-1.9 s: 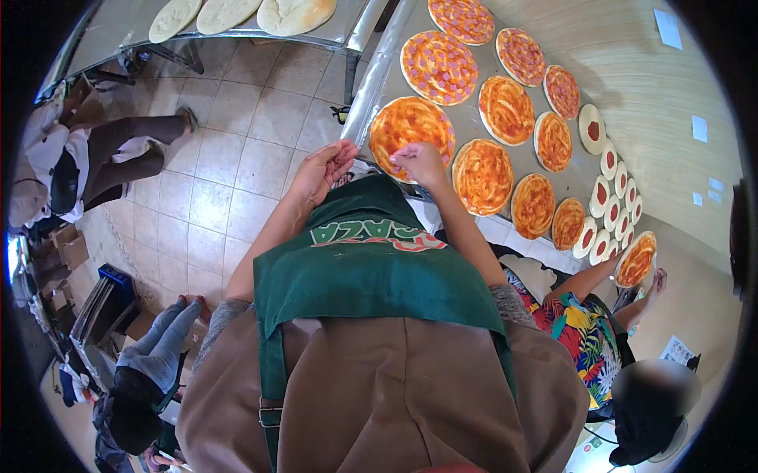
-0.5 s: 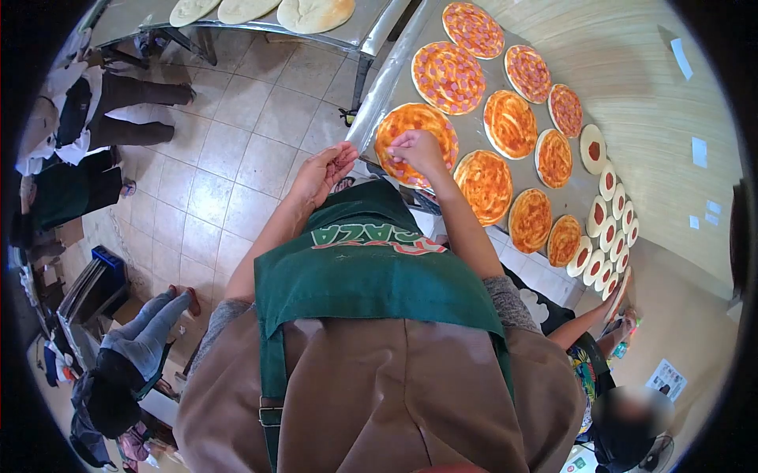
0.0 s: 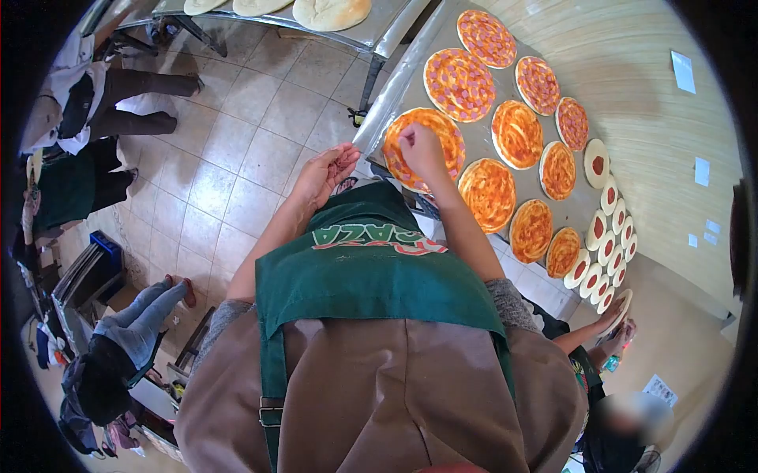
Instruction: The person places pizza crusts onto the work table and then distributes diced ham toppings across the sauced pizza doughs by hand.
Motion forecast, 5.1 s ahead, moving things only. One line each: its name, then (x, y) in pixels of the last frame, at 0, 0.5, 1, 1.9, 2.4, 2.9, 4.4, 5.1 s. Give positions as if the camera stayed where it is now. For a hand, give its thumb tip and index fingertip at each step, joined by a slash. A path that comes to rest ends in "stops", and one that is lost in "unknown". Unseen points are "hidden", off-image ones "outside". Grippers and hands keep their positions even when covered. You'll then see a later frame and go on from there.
handful of diced ham: (339, 167) (344, 166) (359, 158) (349, 158) (350, 156) (365, 152) (345, 150) (341, 148)
left hand: (338, 148)/(351, 146) (345, 145)/(359, 145) (362, 139)/(375, 138) (349, 137)/(361, 136) (350, 135)/(362, 134) (366, 133)/(380, 132) (346, 130)/(360, 130) (342, 128)/(355, 128)
right hand: (402, 142)/(402, 141) (394, 136)/(397, 134) (374, 148)/(376, 141) (392, 126)/(398, 124) (387, 138)/(392, 133) (377, 141)/(380, 134) (404, 111)/(412, 109) (416, 107)/(423, 105)

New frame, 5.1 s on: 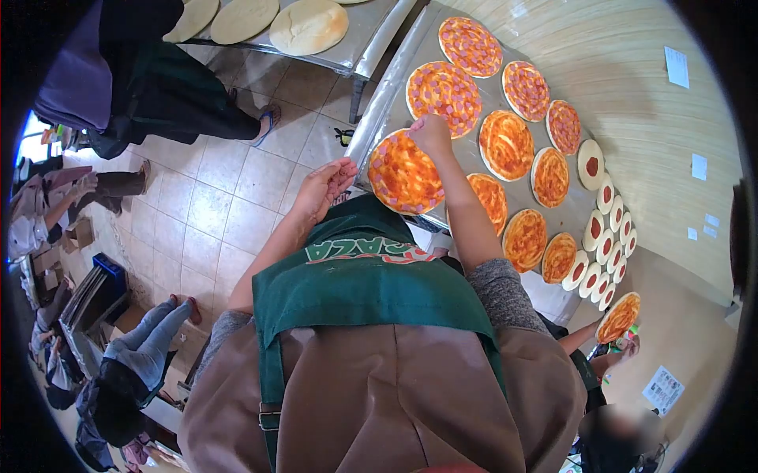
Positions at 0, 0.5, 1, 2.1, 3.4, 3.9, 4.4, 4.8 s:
handful of diced ham: (336, 182) (337, 181) (352, 181) (371, 183) (351, 183) (366, 188) (354, 189) (359, 193)
left hand: (336, 163)/(349, 161) (334, 163)/(347, 160) (348, 158)/(367, 154) (367, 159)/(385, 164) (356, 162)/(364, 164) (375, 172)/(379, 175) (355, 169)/(367, 169) (360, 175)/(371, 172)
right hand: (409, 133)/(415, 131) (433, 126)/(433, 127) (413, 133)/(419, 133) (381, 172)/(383, 169) (477, 124)/(470, 130) (392, 167)/(390, 164) (396, 183)/(395, 183) (378, 184)/(381, 176)

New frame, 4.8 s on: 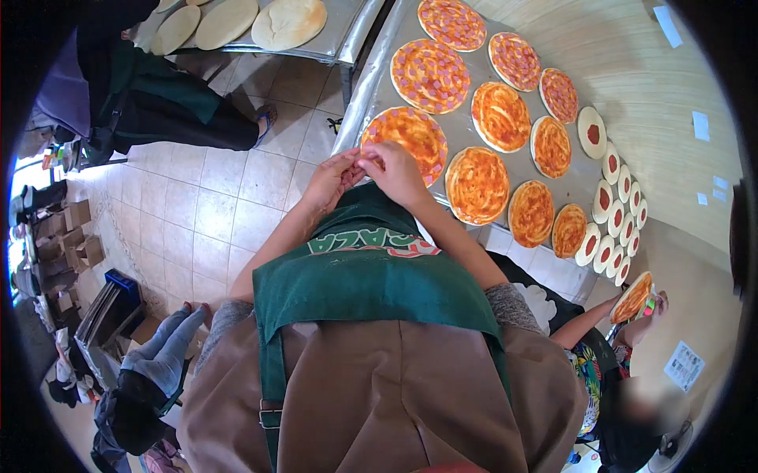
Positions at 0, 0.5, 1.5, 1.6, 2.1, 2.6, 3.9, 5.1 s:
right hand: (369, 161)/(371, 154) (398, 162)/(402, 161) (410, 174)/(411, 170) (409, 175)/(410, 172) (407, 175)/(413, 175) (379, 177)/(379, 169) (428, 172)/(427, 171) (435, 161)/(439, 165)

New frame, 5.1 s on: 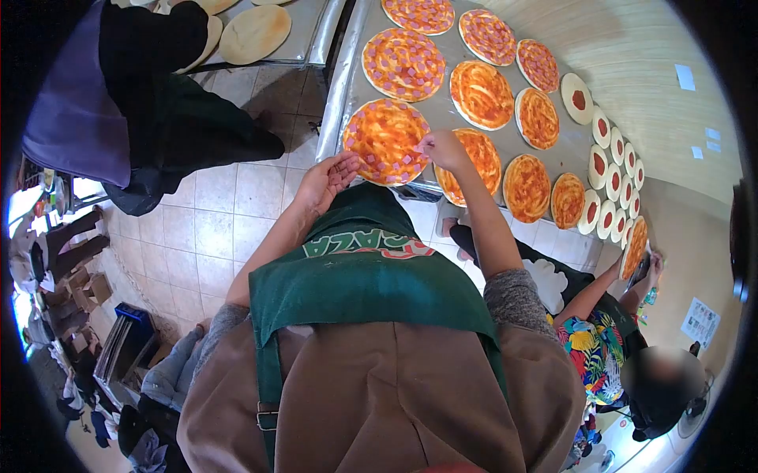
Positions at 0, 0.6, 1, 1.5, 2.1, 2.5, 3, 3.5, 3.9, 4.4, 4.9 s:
handful of diced ham: (338, 176) (331, 176) (336, 173) (339, 166) (327, 165) (340, 166) (347, 168) (342, 169) (338, 170) (343, 166) (345, 166)
left hand: (336, 155)/(352, 154) (327, 157)/(342, 154) (333, 154)/(350, 151) (333, 148)/(352, 144) (314, 145)/(338, 140) (335, 148)/(350, 142) (348, 157)/(354, 154) (338, 157)/(345, 152) (334, 157)/(342, 153) (343, 156)/(346, 148) (339, 149)/(352, 146)
right hand: (419, 148)/(423, 151) (425, 130)/(423, 129) (420, 132)/(423, 130) (363, 155)/(365, 149) (359, 147)/(361, 142) (351, 157)/(348, 149) (364, 154)/(360, 148) (366, 131)/(368, 128) (372, 120)/(373, 119) (353, 155)/(357, 152) (388, 110)/(391, 108)

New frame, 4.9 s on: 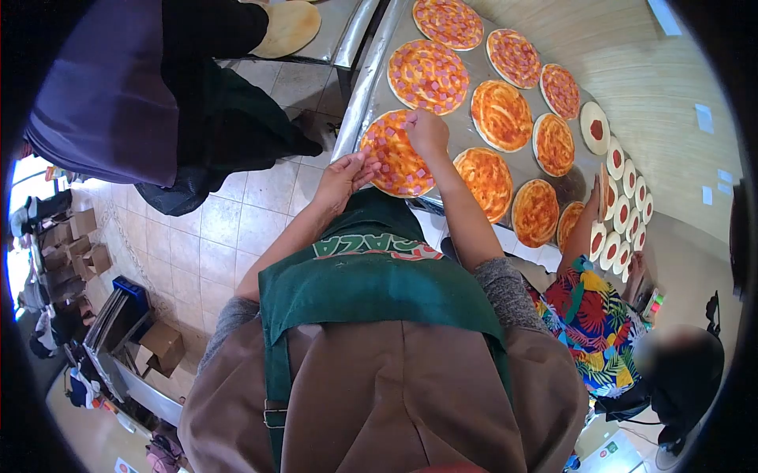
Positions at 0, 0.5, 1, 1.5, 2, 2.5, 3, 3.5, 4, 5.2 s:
left hand: (358, 155)/(371, 154) (361, 150)/(376, 150) (360, 150)/(374, 152) (360, 148)/(374, 149) (360, 149)/(377, 151) (353, 148)/(373, 151) (357, 148)/(376, 150) (344, 137)/(382, 142) (340, 142)/(373, 142) (313, 173)/(335, 167)
right hand: (409, 122)/(412, 120) (378, 159)/(382, 154) (423, 127)/(428, 128) (387, 166)/(390, 158) (433, 136)/(434, 136) (438, 142)/(442, 140) (434, 155)/(442, 149) (391, 171)/(396, 165) (410, 167)/(411, 164) (430, 187)/(433, 191)

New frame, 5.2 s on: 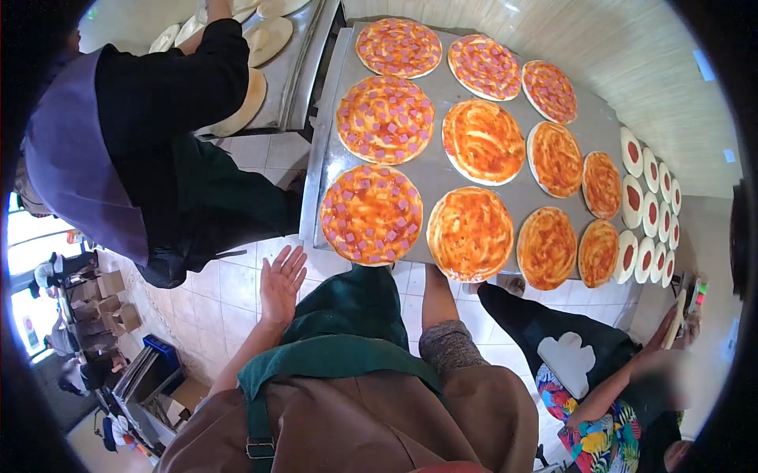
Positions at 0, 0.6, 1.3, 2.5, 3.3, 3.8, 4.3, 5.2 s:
handful of diced ham: hidden hidden hidden (349, 235) (299, 234) (290, 238) (289, 240) (287, 245)
left hand: (264, 259)/(291, 247) (261, 250)/(287, 241) (276, 245)/(299, 233) (342, 204)/(358, 203) (288, 218)/(302, 213) (280, 219)/(294, 216) (278, 224)/(292, 218) (275, 229)/(291, 222)
right hand: (425, 238)/(430, 242) (445, 237)/(442, 241) (449, 257)/(442, 259) (353, 214)/(353, 203) (389, 222)/(394, 222) (393, 213)/(398, 212) (389, 196)/(390, 196) (370, 199)/(374, 195)

